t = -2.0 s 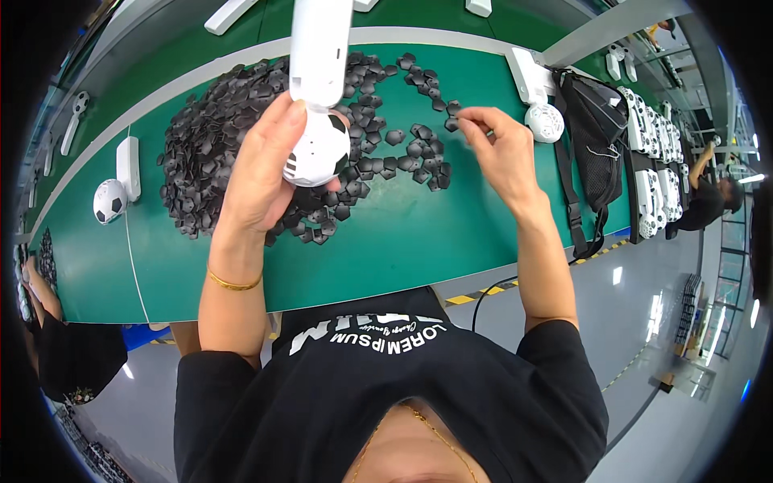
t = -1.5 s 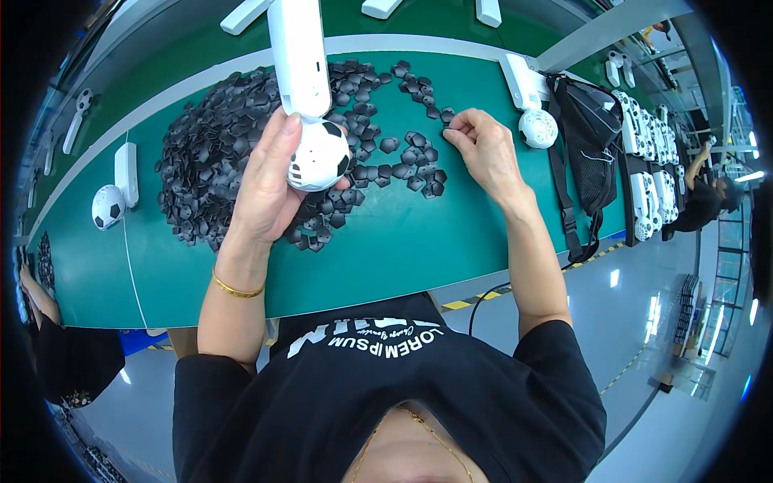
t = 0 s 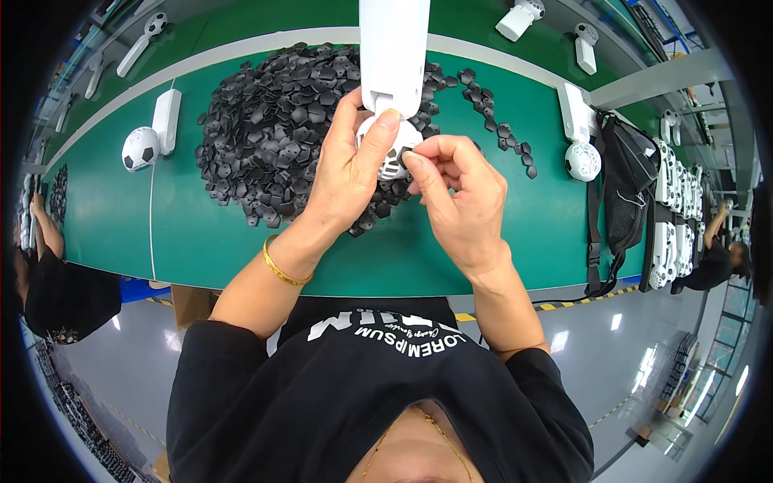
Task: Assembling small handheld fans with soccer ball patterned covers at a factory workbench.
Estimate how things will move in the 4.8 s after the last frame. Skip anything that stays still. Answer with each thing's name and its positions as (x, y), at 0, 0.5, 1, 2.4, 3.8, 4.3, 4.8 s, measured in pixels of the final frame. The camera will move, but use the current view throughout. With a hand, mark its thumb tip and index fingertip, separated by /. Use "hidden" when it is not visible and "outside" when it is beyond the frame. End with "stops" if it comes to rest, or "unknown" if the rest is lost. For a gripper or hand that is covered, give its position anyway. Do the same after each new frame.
white handheld fan with soccer ball head: (390, 109) (388, 111) (399, 114) (383, 89) (374, 90) (377, 88) (382, 80)
black pentagon piece: (405, 156) (410, 158) (409, 163) (401, 124) (391, 115) (396, 113) (400, 90)
black pentagon piece: hidden hidden hidden (476, 112) (402, 152) (406, 151) (416, 127)
black pentagon piece: hidden hidden hidden hidden hidden (484, 100) (466, 149)
left hand: (390, 115)/(384, 93) (391, 114)/(382, 91) (398, 121)/(393, 95) (384, 86)/(398, 85) (372, 85)/(392, 88) (381, 81)/(397, 86) (379, 65)/(411, 80)
right hand: (409, 158)/(419, 148) (415, 157)/(418, 147) (415, 156)/(420, 145) (483, 114)/(487, 110) (493, 104)/(497, 93) (487, 100)/(496, 97) (471, 136)/(463, 136)

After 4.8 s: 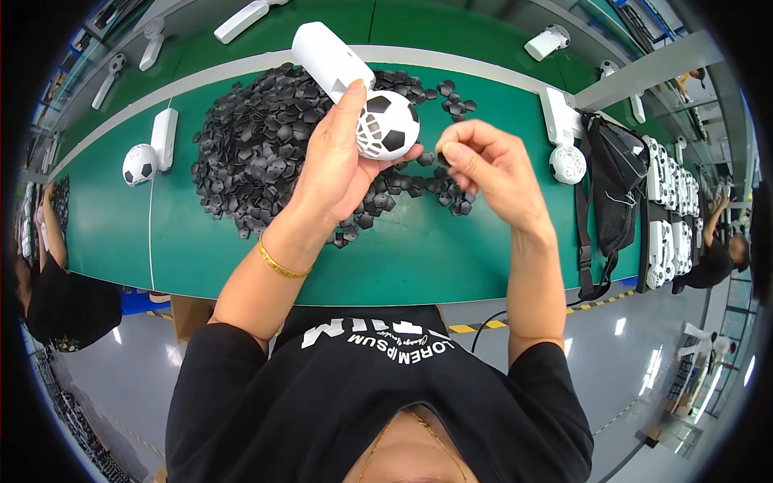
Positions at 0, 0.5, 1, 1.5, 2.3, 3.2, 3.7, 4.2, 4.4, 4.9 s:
white handheld fan with soccer ball head: (360, 97) (377, 89) (396, 95) (389, 123) (363, 176) (361, 171) (358, 164) (371, 149) (398, 138) (418, 142)
black pentagon piece: (378, 105) (398, 78) (415, 73) hidden hidden hidden hidden hidden hidden hidden
black pentagon piece: (394, 140) (428, 106) (450, 96) (404, 133) hidden hidden hidden hidden hidden hidden
black pentagon piece: (443, 158) (425, 161) (448, 137) (426, 133) (392, 127) (380, 104) (376, 94) (379, 75) (401, 64) (416, 66)
black pentagon piece: hidden hidden hidden hidden hidden hidden (471, 137) (467, 126) (462, 116) (438, 109)
left hand: (356, 83)/(389, 95) (367, 67)/(422, 83) (386, 62)/(452, 81) (358, 86)/(442, 93) (407, 191)/(393, 97) (404, 172)/(378, 96) (402, 162)/(373, 89) (407, 139)/(367, 80) (425, 125)/(385, 71) (441, 125)/(401, 65)
right hand: (447, 145)/(441, 146) (428, 162)/(425, 147) (450, 140)/(465, 137) (409, 183)/(436, 85) (485, 132)/(488, 124) (486, 151)/(485, 140) (476, 145)/(478, 137) (463, 140)/(460, 128) (466, 121)/(459, 107) (450, 104)/(451, 101)

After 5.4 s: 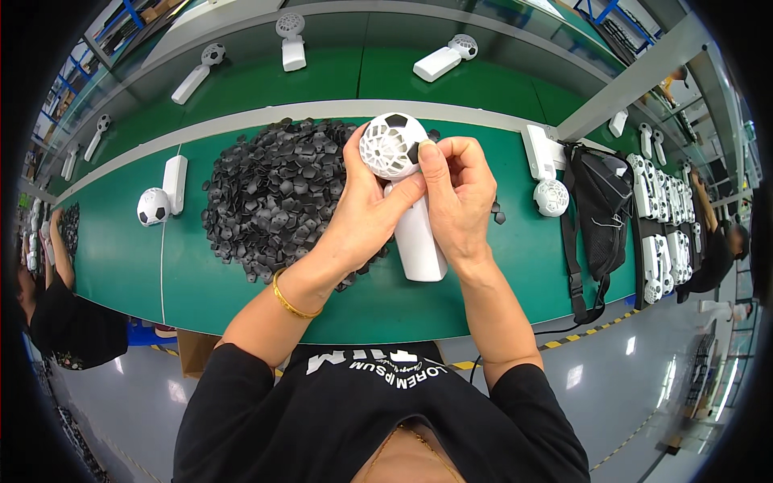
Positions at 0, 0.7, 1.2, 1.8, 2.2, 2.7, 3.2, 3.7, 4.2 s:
white handheld fan with soccer ball head: (405, 187) (422, 57) (543, 103) stops
white handheld fan with soccer ball head: (292, 45) (292, 45) (292, 45) (348, 33) (365, 58) (380, 154) (380, 159) (400, 153) (390, 166)
black pentagon piece: (414, 152) (452, 43) hidden hidden hidden hidden hidden hidden hidden
black pentagon piece: hidden hidden hidden hidden (446, 156) (398, 195) (388, 201) (374, 186) (394, 196)
black pentagon piece: hidden hidden hidden hidden hidden hidden hidden (501, 218) (481, 215)
left hand: (424, 173)/(382, 126) (442, 57)/(405, 28) (355, 32)/(362, 24) (309, 48)/(306, 51) (314, 65)/(354, 79) (376, 152)/(392, 154) (373, 166)/(380, 158) (353, 152)/(376, 153) (373, 160)/(396, 165)
right hand: (420, 150)/(429, 153) (458, 66)/(455, 58) (490, 175)/(484, 167) (467, 161)/(467, 152) (457, 153)/(464, 153) (403, 190)/(409, 192) (391, 195)/(403, 193) (502, 212)/(507, 203) (481, 215)/(485, 216)

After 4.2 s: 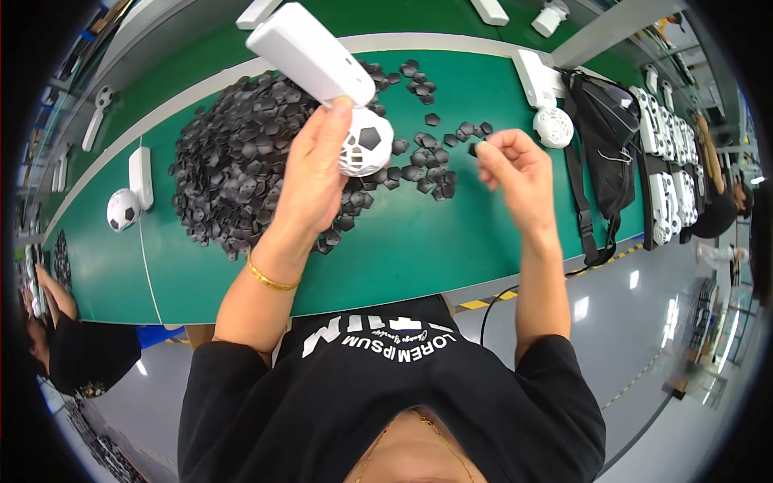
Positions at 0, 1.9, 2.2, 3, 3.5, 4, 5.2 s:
white handheld fan with soccer ball head: (342, 99) (305, 98) (303, 100) (299, 110) (315, 112) (326, 117) (340, 196)
black pentagon piece: (368, 138) (330, 113) (334, 112) (335, 79) (341, 76) hidden hidden
black pentagon piece: (475, 149) (351, 146) (355, 142) (374, 98) (380, 96) (378, 114) hidden
black pentagon piece: hidden hidden (423, 115) (372, 142) (384, 142) (371, 158) (343, 133)
left hand: (336, 100)/(366, 102) (296, 97)/(330, 91) (299, 95)/(338, 94) (300, 75)/(363, 83) (309, 73)/(371, 76) (315, 81)/(375, 81) (382, 194)/(347, 104)
right hand: (475, 148)/(480, 150) (432, 118)/(445, 115) (422, 116)/(433, 115) (372, 152)/(383, 146) (392, 140)/(412, 132) (372, 165)/(388, 88) (474, 141)/(473, 128)

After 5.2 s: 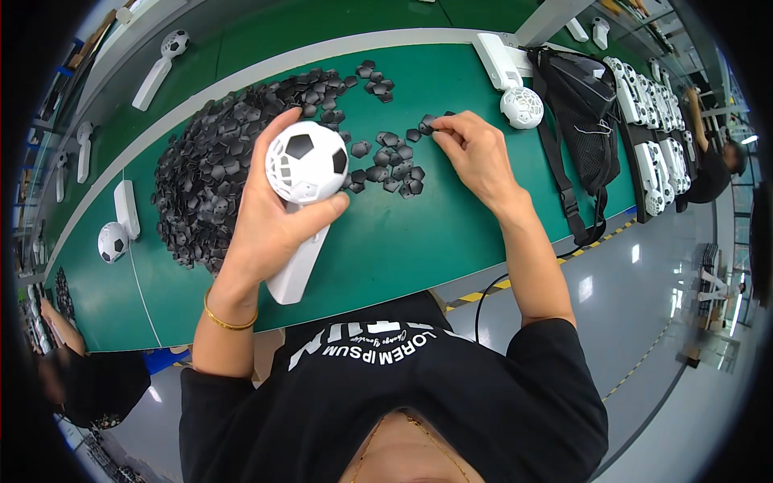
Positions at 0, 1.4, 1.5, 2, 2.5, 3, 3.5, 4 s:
white handheld fan with soccer ball head: (302, 208) (328, 158) (329, 156) (341, 146) outside outside stops
white handheld fan with soccer ball head: (83, 151) (83, 151) (83, 151) (83, 151) (83, 151) (83, 151) (116, 84) (280, 161)
black pentagon piece: (298, 146) (310, 85) (309, 86) (342, 66) hidden hidden hidden hidden
black pentagon piece: (429, 124) (333, 114) (332, 115) (360, 104) hidden hidden hidden hidden
left hand: (342, 200)/(301, 117) (345, 130)/(296, 86) (347, 127)/(298, 85) (367, 123)/(318, 67) outside (194, 27)/(167, 24) (117, 86)/(115, 88) (176, 143)/(176, 87)
right hand: (440, 135)/(438, 122) (340, 114)/(342, 104) (337, 113)/(343, 103) (355, 99)/(359, 53) (446, 73)/(441, 58) (452, 100)/(443, 93) (408, 86)/(396, 76) (327, 188)/(313, 131)

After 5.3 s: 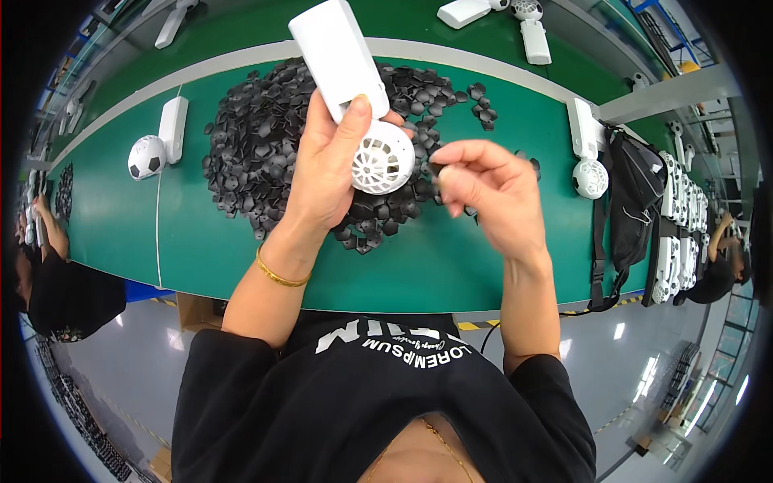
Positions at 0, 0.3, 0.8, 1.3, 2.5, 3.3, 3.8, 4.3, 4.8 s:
white handheld fan with soccer ball head: (362, 111) (374, 118) (380, 128) (388, 141) (359, 102) (383, 111) (426, 116) (425, 113) (443, 108)
black pentagon piece: (436, 168) (416, 165) (407, 174) (404, 193) (381, 114) (383, 132) (385, 135) (405, 127) (461, 103)
black pentagon piece: hidden hidden hidden hidden (429, 132) (401, 173) (395, 175) (415, 167) (473, 140)
black pentagon piece: hidden hidden hidden hidden hidden hidden hidden (491, 169) (462, 182)
left hand: (360, 97)/(367, 86) (368, 102)/(379, 87) (375, 111)/(382, 90) (390, 125)/(392, 103) (328, 73)/(352, 72) (333, 93)/(355, 85) (343, 91)/(366, 84) (363, 83)/(379, 79) (413, 79)/(436, 85)
right hand: (442, 170)/(438, 160) (419, 169)/(417, 152) (406, 173)/(419, 158) (408, 182)/(416, 169) (439, 133)/(435, 129) (401, 168)/(424, 159) (526, 159)/(531, 157) (495, 171)/(509, 167) (464, 185)/(479, 178)

